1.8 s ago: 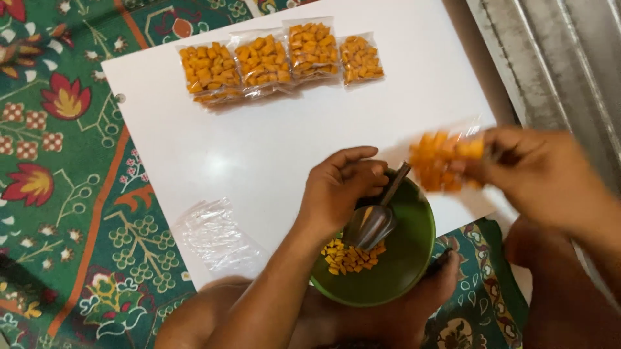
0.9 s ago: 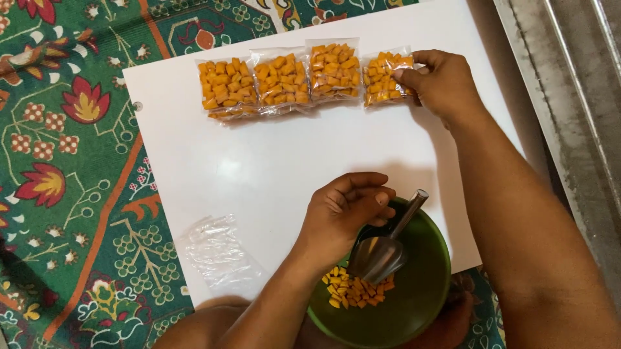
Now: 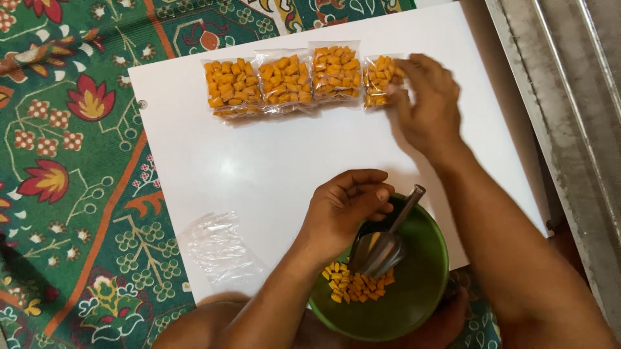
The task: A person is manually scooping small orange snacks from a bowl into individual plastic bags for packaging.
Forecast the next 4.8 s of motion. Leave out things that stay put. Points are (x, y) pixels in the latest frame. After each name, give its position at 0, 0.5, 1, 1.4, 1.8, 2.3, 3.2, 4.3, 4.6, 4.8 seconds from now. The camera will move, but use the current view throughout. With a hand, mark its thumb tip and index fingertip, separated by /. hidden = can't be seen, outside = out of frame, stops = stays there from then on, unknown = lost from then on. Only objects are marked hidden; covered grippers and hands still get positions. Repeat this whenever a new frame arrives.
filled bag of orange snacks: (382, 79) (433, 149) stops
small clear plastic bag: hidden hidden hidden (236, 217) (240, 225) (375, 289) (409, 322) (412, 324) (415, 327) (416, 327)
left hand: (380, 194)/(384, 178) (326, 206)/(327, 184) (243, 229)/(239, 225) (246, 244)/(241, 238) (215, 234)/(217, 240) (369, 296)/(367, 303) (400, 328)/(402, 300) (406, 319)/(404, 294) (404, 318)/(402, 295) (404, 318)/(401, 301)
right hand: (391, 90)/(396, 66) (509, 249)/(504, 218) (496, 241)/(496, 211) (504, 235)/(501, 206) (509, 238)/(508, 205) (470, 347)/(467, 285) (443, 335)/(451, 344) (437, 328)/(438, 313) (452, 336)/(445, 296) (450, 336)/(437, 309)

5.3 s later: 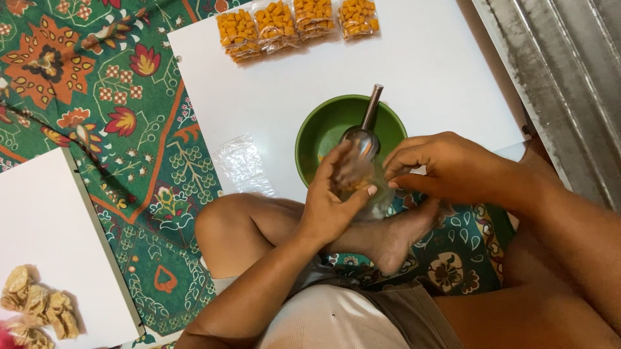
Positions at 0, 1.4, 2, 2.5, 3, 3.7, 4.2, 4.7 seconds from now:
small clear plastic bag: (370, 186) (331, 165) (294, 137) (305, 133) (346, 119) (370, 112) (367, 127) (360, 120)
metal scoop: (363, 142) (363, 142) (367, 143) (402, 129) (389, 148) (388, 164) (443, 131) (437, 118)
left hand: (369, 193)/(349, 147) (296, 171)/(309, 158) (252, 156)/(266, 144) (263, 143)/(276, 128) (312, 125)/(326, 107) (351, 116)/(368, 99) (351, 132)/(365, 112) (343, 127)/(354, 104)
right hand: (401, 191)/(389, 184) (399, 139)/(394, 100) (371, 98)/(378, 81) (415, 113)/(419, 114) (406, 130)/(411, 135) (416, 134)/(411, 141) (507, 108)/(497, 111) (481, 106)/(479, 105)

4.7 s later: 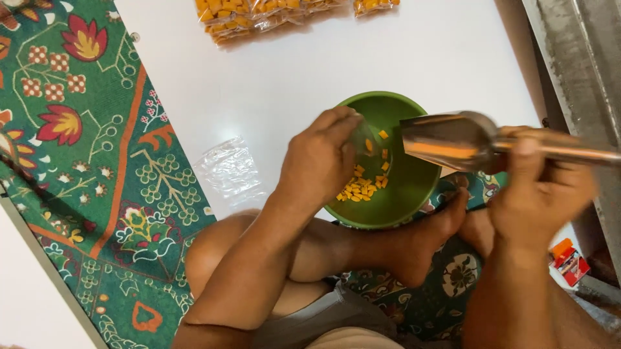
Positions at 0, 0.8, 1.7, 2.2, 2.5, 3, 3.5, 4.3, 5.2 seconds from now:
small clear plastic bag: (365, 141) (361, 124) (361, 128) (368, 147) (368, 151) (357, 117) (356, 116) (355, 119) (355, 123)
metal scoop: (458, 141) (382, 179) (383, 183) (455, 155) (446, 152) (389, 146) (367, 148) (368, 157) (370, 160)
left hand: (342, 148)/(359, 118) (341, 132)/(355, 107) (339, 135)/(355, 110) (354, 150)/(366, 128) (357, 152)/(367, 130) (332, 128)/(346, 97) (333, 131)/(348, 100) (336, 127)/(352, 102) (336, 131)/(353, 106)
right hand: (522, 141)/(518, 137) (410, 170)/(406, 169) (423, 152)/(417, 157) (546, 144)/(526, 146) (536, 154)/(527, 149) (426, 134)/(423, 135) (404, 128)/(398, 138) (406, 132)/(401, 144) (404, 130)/(400, 142)

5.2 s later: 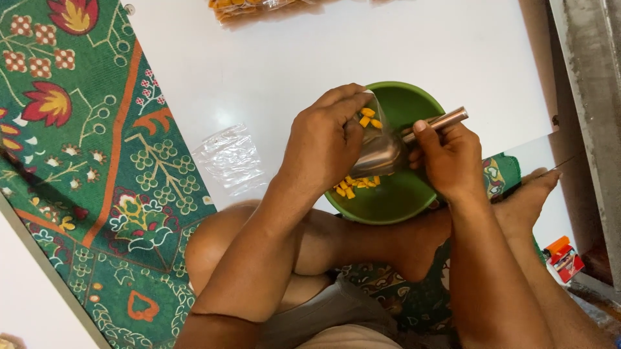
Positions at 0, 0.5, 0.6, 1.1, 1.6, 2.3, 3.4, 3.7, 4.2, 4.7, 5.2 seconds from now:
small clear plastic bag: (372, 116) (369, 118) (368, 118) (370, 120) (377, 130) (369, 122) (371, 128) (375, 132) (369, 124) (364, 116) (365, 112)
metal scoop: (381, 153) (375, 164) (375, 165) (407, 169) (454, 130) (391, 151) (417, 174) (482, 138) (446, 134) (385, 144) (378, 152)
left hand: (351, 124)/(370, 98) (349, 125)/(369, 100) (349, 124)/(370, 100) (351, 128)/(371, 102) (360, 142)/(377, 113) (355, 128)/(372, 103) (353, 133)/(373, 105) (359, 139)/(376, 110) (358, 136)/(370, 101) (350, 126)/(368, 100) (351, 124)/(368, 99)
right hand: (420, 123)/(414, 136) (413, 130)/(410, 142) (414, 130)/(411, 143) (463, 128)/(450, 135) (565, 125)/(545, 121) (425, 128)/(422, 139) (476, 131)/(461, 141) (608, 121)/(571, 121) (531, 116)/(506, 124) (422, 117)/(413, 128) (419, 119)/(410, 132)

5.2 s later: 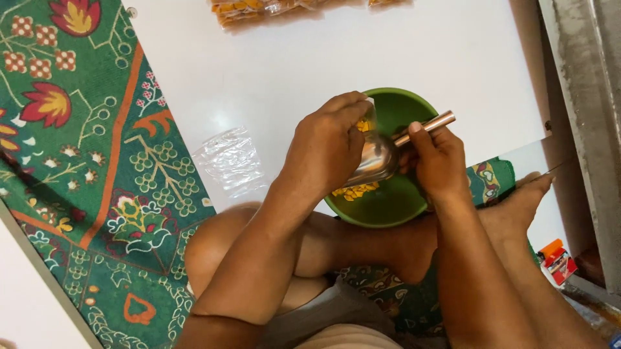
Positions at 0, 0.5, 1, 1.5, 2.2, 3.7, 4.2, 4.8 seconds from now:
small clear plastic bag: (366, 118) (367, 119) (368, 122) (376, 139) (352, 116) (376, 140) (372, 137) (367, 126)
metal scoop: (376, 157) (379, 162) (391, 167) (464, 143) (414, 147) (464, 146) (450, 133) (401, 149)
left hand: (353, 130)/(370, 106) (354, 128)/(371, 104) (354, 129)/(372, 107) (361, 144)/(379, 119) (337, 125)/(354, 94) (356, 147)/(374, 119) (355, 145)/(376, 117) (354, 133)/(368, 107)
right hand: (417, 125)/(408, 138) (421, 123)/(412, 136) (444, 128)/(433, 140) (574, 118)/(544, 125) (480, 125)/(469, 134) (577, 123)/(548, 128) (560, 117)/(529, 137) (445, 129)/(436, 138)

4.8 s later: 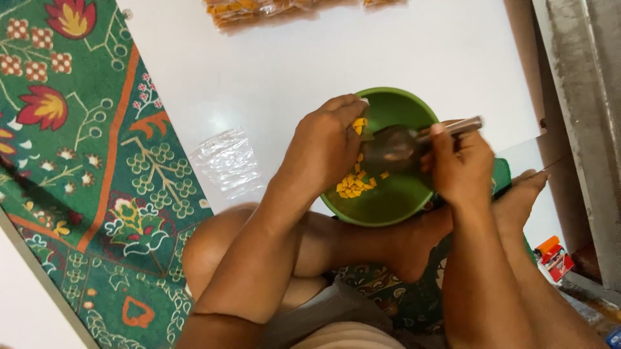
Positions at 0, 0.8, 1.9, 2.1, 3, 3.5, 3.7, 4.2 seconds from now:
small clear plastic bag: (362, 124) (362, 125) (364, 129) (374, 129) (376, 142) (417, 133) (401, 144) (413, 161)
metal scoop: (396, 146) (371, 171) (428, 138) (391, 163) (376, 175) stops
left hand: (349, 132)/(363, 105) (350, 133)/(366, 109) (349, 138)/(367, 108) (362, 138)/(383, 110) (363, 154)/(384, 128) (358, 103)/(361, 82) (364, 101)/(369, 82) (392, 151)/(397, 106)
right hand: (440, 127)/(431, 136) (413, 133)/(408, 145) (505, 125)/(491, 131) (441, 141)/(437, 145) (379, 176)/(380, 164) (416, 155)/(423, 154) (418, 160)/(424, 158) (445, 184)/(455, 183)

